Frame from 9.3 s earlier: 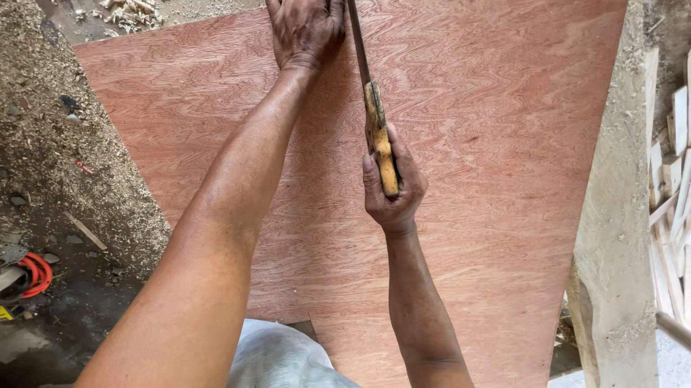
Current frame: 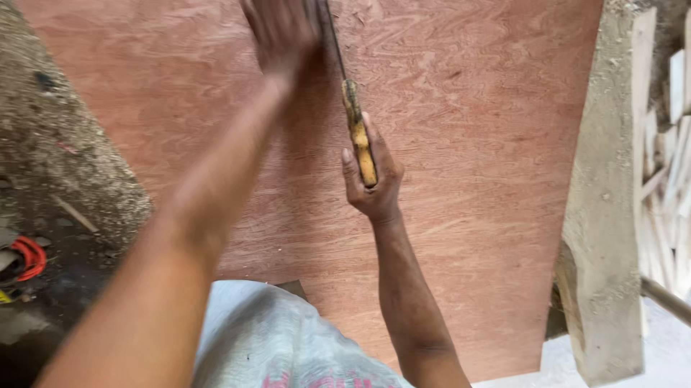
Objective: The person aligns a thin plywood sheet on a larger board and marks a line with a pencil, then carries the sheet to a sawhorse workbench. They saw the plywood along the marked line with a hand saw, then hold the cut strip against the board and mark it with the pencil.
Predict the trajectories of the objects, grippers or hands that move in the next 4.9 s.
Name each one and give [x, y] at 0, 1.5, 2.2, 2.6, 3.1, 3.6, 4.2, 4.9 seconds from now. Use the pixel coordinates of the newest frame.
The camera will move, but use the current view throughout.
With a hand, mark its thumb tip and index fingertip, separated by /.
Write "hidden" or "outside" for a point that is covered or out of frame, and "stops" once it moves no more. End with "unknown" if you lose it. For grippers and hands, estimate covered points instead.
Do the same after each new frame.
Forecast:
hand saw with yellow wooden handle: [349, 92] [379, 199] [351, 98] [371, 177] [377, 196] [381, 209] [373, 175] [363, 144]
reddish plywood sheet: [367, 151] [382, 171] [372, 159] [375, 164] [378, 161] [379, 163] [378, 160] [373, 166]
left hand: [307, 2]/outside [330, 77]/[313, 39] [330, 72]/[309, 29] [329, 70]/[311, 27] [321, 75]/[312, 26] [324, 70]/[309, 29] [331, 66]/[312, 30] [325, 71]/[316, 41]
right hand: [348, 149]/[366, 114] [395, 263]/[405, 238] [361, 157]/[368, 142] [385, 236]/[398, 215] [390, 252]/[401, 229] [394, 275]/[405, 251] [385, 229]/[396, 208] [368, 195]/[376, 175]

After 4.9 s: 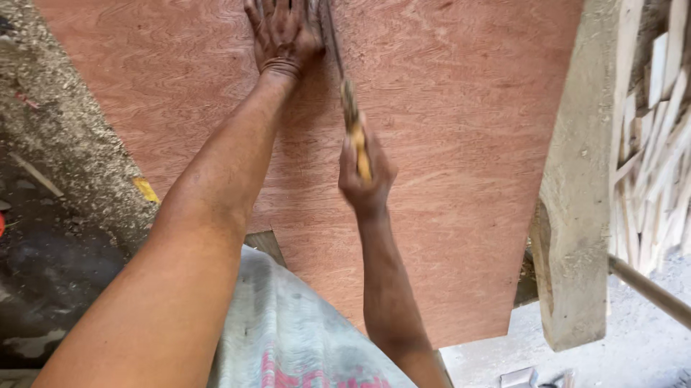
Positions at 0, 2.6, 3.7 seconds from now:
hand saw with yellow wooden handle: [345, 88] [355, 80] [340, 32]
reddish plywood sheet: [356, 124] [367, 110] [364, 89]
left hand: [308, 13]/outside outside outside
right hand: [349, 144]/[358, 124] [358, 151]/[375, 120] [349, 102]/[361, 70]

